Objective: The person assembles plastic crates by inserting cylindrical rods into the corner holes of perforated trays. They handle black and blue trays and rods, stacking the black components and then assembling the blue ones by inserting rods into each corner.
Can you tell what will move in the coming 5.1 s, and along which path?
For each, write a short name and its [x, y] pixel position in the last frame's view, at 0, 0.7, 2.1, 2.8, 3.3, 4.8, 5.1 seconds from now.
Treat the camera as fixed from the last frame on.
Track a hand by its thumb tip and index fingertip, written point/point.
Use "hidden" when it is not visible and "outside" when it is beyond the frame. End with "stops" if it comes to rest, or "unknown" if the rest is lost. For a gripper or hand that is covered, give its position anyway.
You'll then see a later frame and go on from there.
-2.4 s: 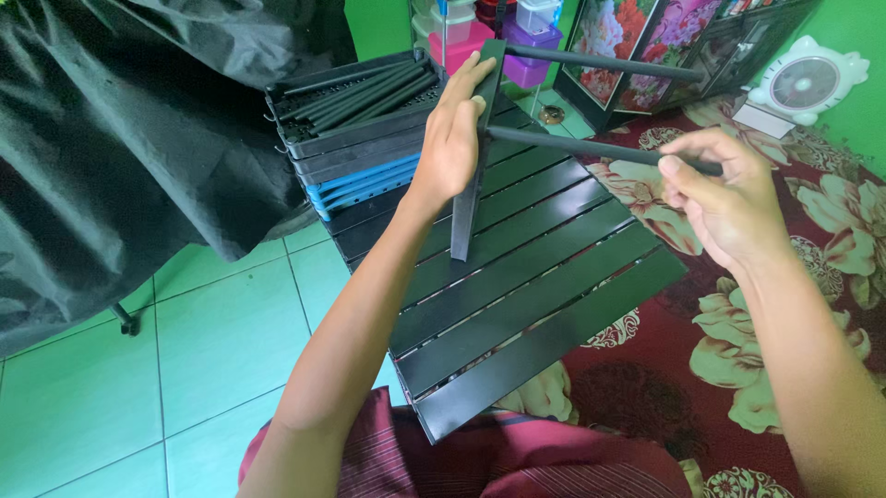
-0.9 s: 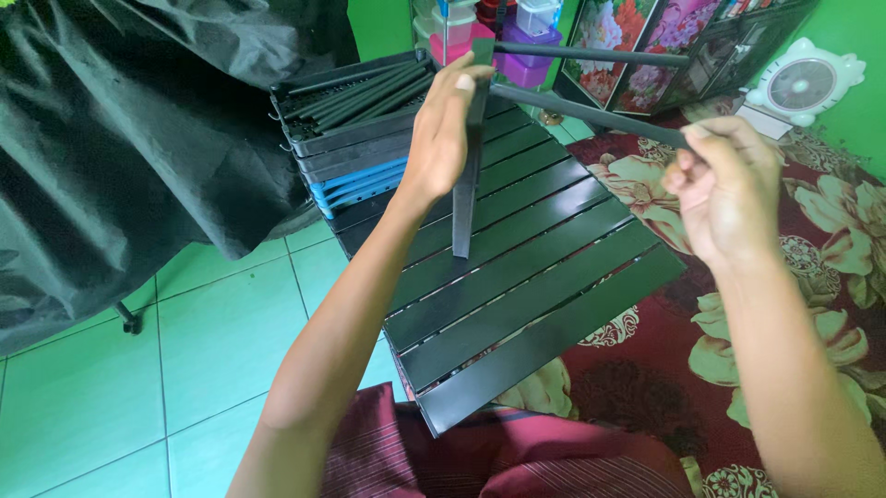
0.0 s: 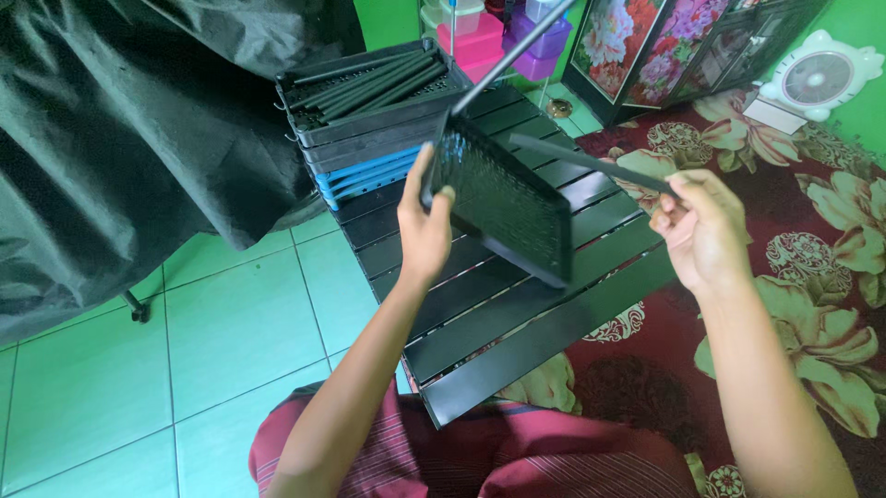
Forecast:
black perforated tray: [498, 198] [523, 243] [501, 233] [501, 233] [501, 233] [470, 164] [456, 178]
black rod: [598, 165] [532, 202] [376, 98] hidden hidden hidden hidden
black rod: [515, 53] [450, 126] [449, 125] [449, 125] [449, 125] [613, 20] [601, 80]
left hand: [446, 194]/[428, 151] [440, 246]/[427, 222] [328, 99]/[325, 87] [379, 104]/[369, 107] [376, 101]/[350, 76] [453, 93]/[470, 81] [459, 82]/[466, 88]
right hand: [681, 180]/[679, 182] [611, 212]/[601, 211] [543, 188]/[531, 192] [526, 213]/[520, 215] [520, 223]/[517, 221] [486, 266]/[493, 261] [573, 204]/[576, 204]

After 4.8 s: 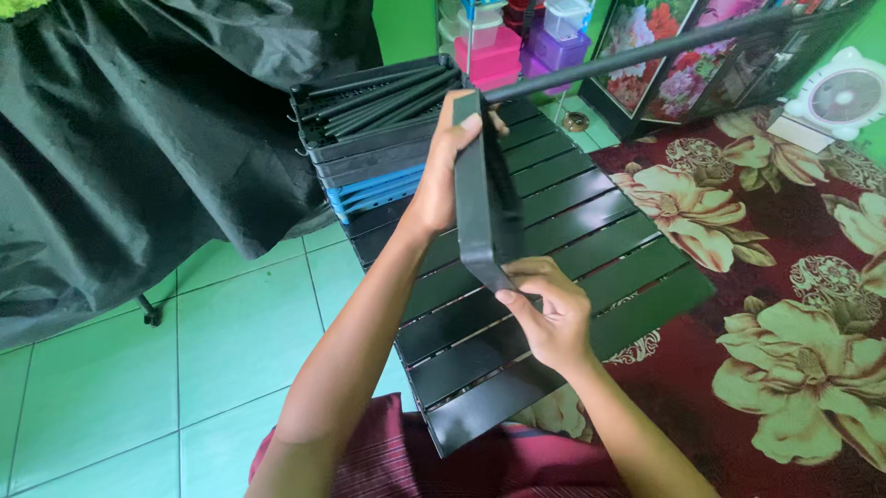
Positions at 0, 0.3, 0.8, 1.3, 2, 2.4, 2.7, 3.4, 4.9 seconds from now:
black perforated tray: [487, 191] [472, 204] [470, 212] stops
black rod: [637, 55] [622, 111] [592, 120] [589, 131] [608, 133] [601, 140] [603, 135] [594, 133] [592, 131]
left hand: [473, 123]/[490, 110] [479, 110]/[486, 116] [483, 108]/[505, 119] [489, 114]/[506, 120] [493, 115]/[507, 125] [494, 115]/[508, 121] [495, 113]/[509, 121] [492, 115]/[505, 121] [490, 115]/[509, 136]
right hand: [500, 293]/[507, 288] [593, 237]/[595, 237] [638, 123]/[654, 146] [623, 145]/[657, 159] [649, 156]/[646, 140] [638, 159]/[650, 147] [639, 158]/[660, 137] [636, 157]/[656, 140] [637, 148]/[654, 134]

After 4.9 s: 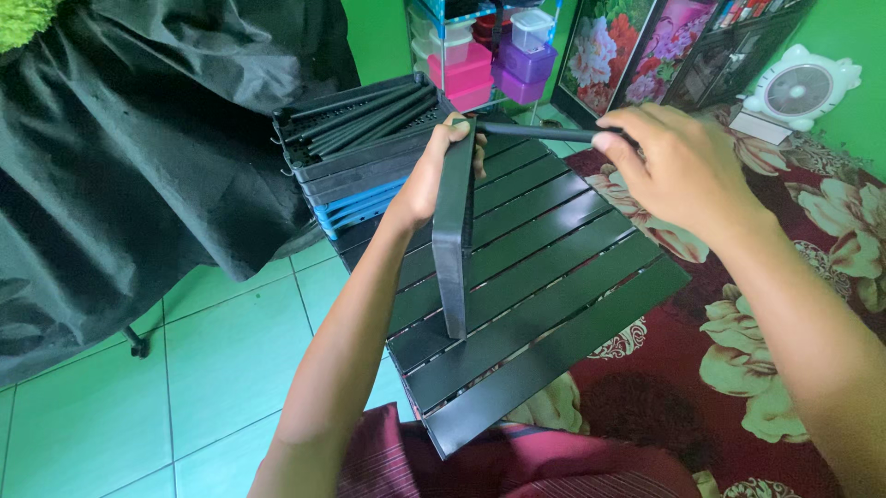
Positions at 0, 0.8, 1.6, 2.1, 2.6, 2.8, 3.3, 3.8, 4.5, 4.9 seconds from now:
black perforated tray: [454, 224] [453, 225] [456, 265] [471, 293] stops
black rod: [556, 134] [553, 131] [534, 183] [477, 191] [372, 129] [353, 123] hidden hidden hidden hidden
stack of black trays with rods: [361, 136] [361, 136] [361, 136] [361, 136] [361, 136] [361, 136] [361, 136] [370, 134] [388, 129] [463, 202]
left hand: [460, 125]/[480, 144] [461, 127]/[482, 146] [384, 188]/[402, 180] [395, 255]/[395, 238] [391, 252]/[388, 241] [390, 251]/[385, 238] [355, 232]/[349, 229] [281, 164]/[298, 169] [292, 176]/[309, 185] [349, 240]/[361, 240]
right hand: [598, 147]/[613, 133] [599, 143]/[607, 115] [568, 216]/[565, 193] [520, 220]/[517, 205] [428, 129]/[419, 117] [412, 110]/[398, 98] [446, 95]/[458, 92] [459, 120]/[459, 144] [491, 130]/[489, 137] [581, 228]/[578, 237]

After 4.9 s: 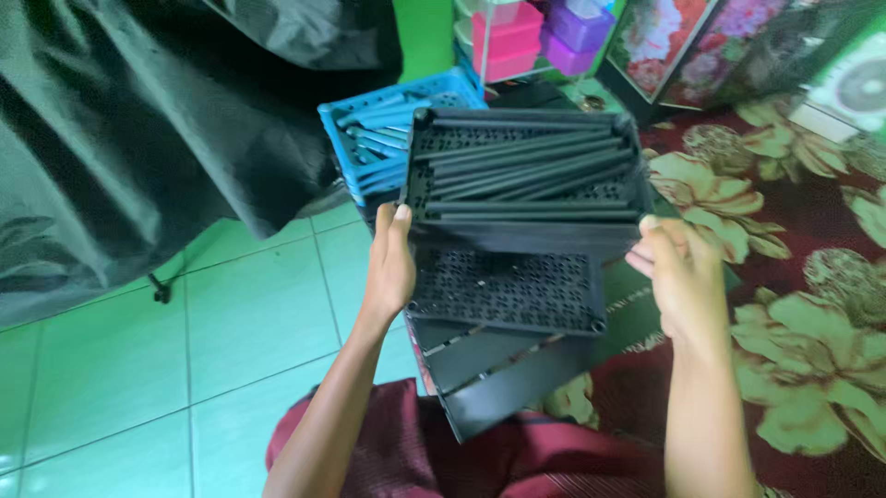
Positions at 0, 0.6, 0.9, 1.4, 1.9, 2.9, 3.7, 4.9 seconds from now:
black perforated tray: [507, 284] [507, 284] [507, 284] [507, 284] [545, 295] [589, 271] [568, 215] [555, 189]
stack of black trays with rods: [523, 181] [528, 255] [522, 259] [524, 263] [556, 231] [616, 213] [614, 166] [592, 127]
left hand: [397, 210]/[407, 210] [410, 279]/[412, 276] [408, 279]/[414, 277] [409, 296]/[415, 294] [447, 243]/[452, 250] [528, 234]/[512, 195] [549, 215]/[535, 172] [550, 213]/[549, 173]
right hand: [650, 223]/[642, 232] [638, 309]/[633, 313] [633, 317]/[630, 320] [638, 308]/[628, 309] [659, 281]/[654, 288] [706, 277]/[704, 267] [622, 247]/[671, 225] [577, 210]/[625, 191]

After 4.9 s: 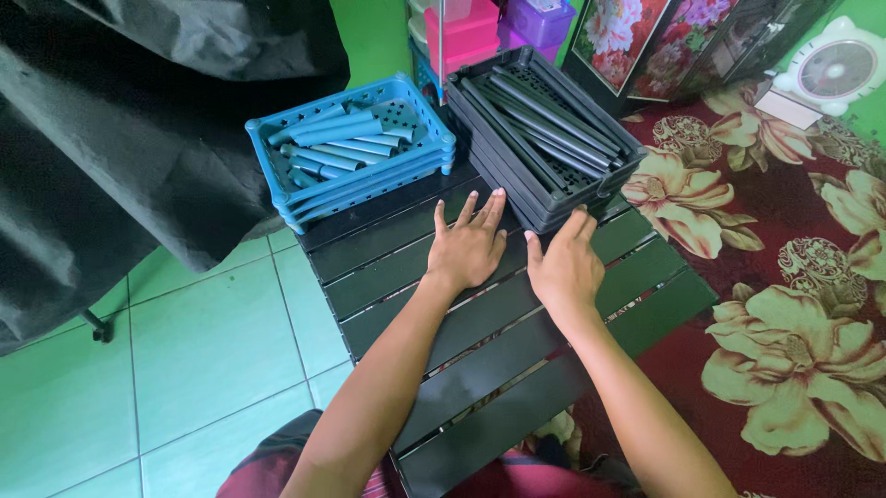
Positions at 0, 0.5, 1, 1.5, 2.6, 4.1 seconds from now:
stack of blue trays with tubes: [352, 148] [352, 148] [352, 148] [352, 148] [355, 158] [436, 213]
left hand: [500, 236]/[497, 191] [500, 238]/[501, 195] [501, 234]/[497, 197] [305, 213]/[292, 213] [279, 221]/[268, 206] [353, 251]/[336, 220]
right hand: [529, 233]/[579, 210] [522, 222]/[574, 198] [524, 221]/[576, 195] [520, 221]/[572, 192] [551, 207]/[565, 209] [513, 263]/[527, 241]

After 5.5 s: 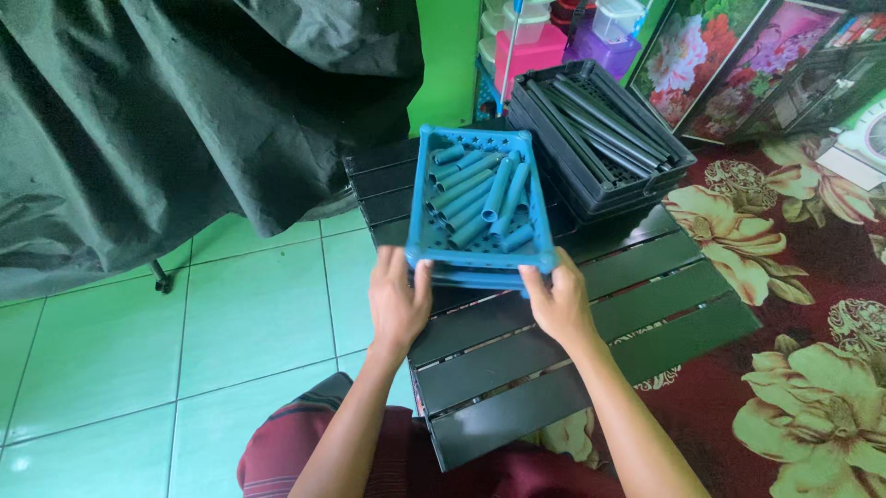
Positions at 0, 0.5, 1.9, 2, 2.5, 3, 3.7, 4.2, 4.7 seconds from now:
stack of blue trays with tubes: [478, 205] [440, 217] [484, 237] [482, 238] [449, 226] [448, 229] [430, 244] [446, 250] [450, 247]
left hand: [425, 259]/[413, 259] [351, 241]/[358, 240] [383, 302]/[386, 224] [405, 304]/[385, 224] [360, 235]/[363, 226] [350, 240]/[349, 229] [325, 221]/[332, 212] [336, 219]/[341, 205] [340, 221]/[339, 209]
right hand: [522, 264]/[530, 261] [515, 269]/[525, 257] [578, 257]/[588, 252] [575, 257]/[586, 254] [539, 274]/[548, 265] [535, 270]/[545, 270] [559, 246]/[558, 223] [565, 237]/[554, 231] [564, 239]/[552, 243]

